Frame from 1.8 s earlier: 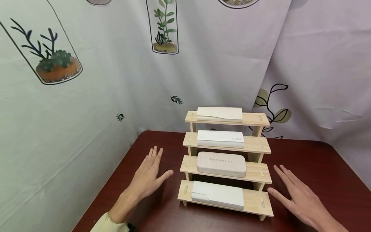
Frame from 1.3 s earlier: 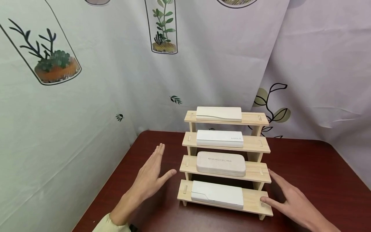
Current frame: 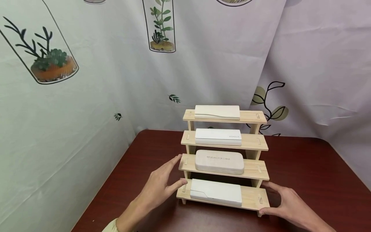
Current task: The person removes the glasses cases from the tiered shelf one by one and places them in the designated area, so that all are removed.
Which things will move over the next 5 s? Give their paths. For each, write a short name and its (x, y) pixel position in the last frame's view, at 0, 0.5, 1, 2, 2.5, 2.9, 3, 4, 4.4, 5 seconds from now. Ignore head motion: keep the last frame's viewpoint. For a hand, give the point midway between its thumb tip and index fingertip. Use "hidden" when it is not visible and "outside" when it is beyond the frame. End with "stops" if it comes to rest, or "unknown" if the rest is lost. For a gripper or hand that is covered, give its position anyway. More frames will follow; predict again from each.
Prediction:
white rectangular glasses case: (216, 193) (216, 193) (216, 193) (216, 193) (216, 193) (217, 192) (217, 193) (218, 186) (215, 177) (205, 160)
left hand: (181, 170) (189, 178) (192, 183) (196, 190) (195, 191) (196, 191) (196, 191) (194, 184) (190, 176) (179, 162)

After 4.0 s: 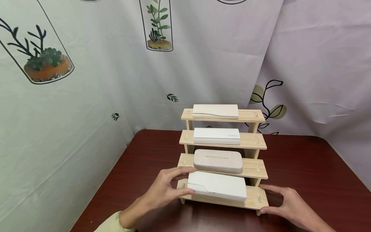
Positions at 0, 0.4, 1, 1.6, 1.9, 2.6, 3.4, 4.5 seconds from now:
white rectangular glasses case: (217, 186) (213, 177) (204, 160) (186, 143) (177, 136) (169, 132) (163, 132) (158, 140)
left hand: (192, 184) (188, 176) (178, 162) (162, 147) (154, 141) (147, 137) (142, 137) (140, 141)

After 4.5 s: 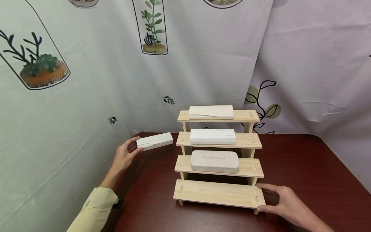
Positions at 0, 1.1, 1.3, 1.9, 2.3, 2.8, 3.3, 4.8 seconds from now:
left hand: (137, 144) (137, 148) (138, 149) (140, 147) (139, 146) (139, 146) (136, 143) (146, 136)
right hand: (254, 201) (254, 200) (254, 200) (254, 200) (254, 200) (254, 200) (256, 198) (259, 179)

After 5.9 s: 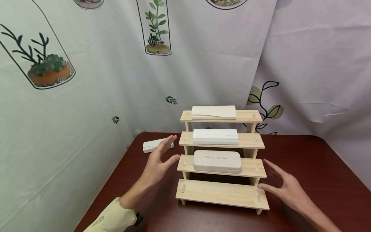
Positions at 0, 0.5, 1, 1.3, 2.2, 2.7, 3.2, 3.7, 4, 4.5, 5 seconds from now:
left hand: (174, 147) (184, 154) (192, 158) (194, 159) (198, 160) (198, 159) (198, 160) (198, 161) (198, 161) (195, 161) (190, 161)

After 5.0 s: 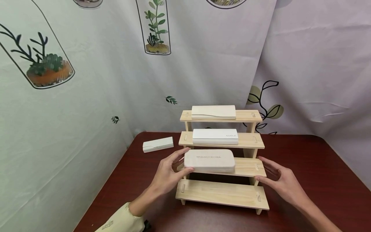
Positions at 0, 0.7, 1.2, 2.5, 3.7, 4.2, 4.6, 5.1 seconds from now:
beige rounded glasses case: (210, 160) (202, 160) (191, 159) (174, 160) (162, 159) (159, 157) (157, 155) (157, 154)
left hand: (189, 161) (180, 160) (171, 161) (153, 164) (141, 163) (138, 161) (138, 159) (139, 157)

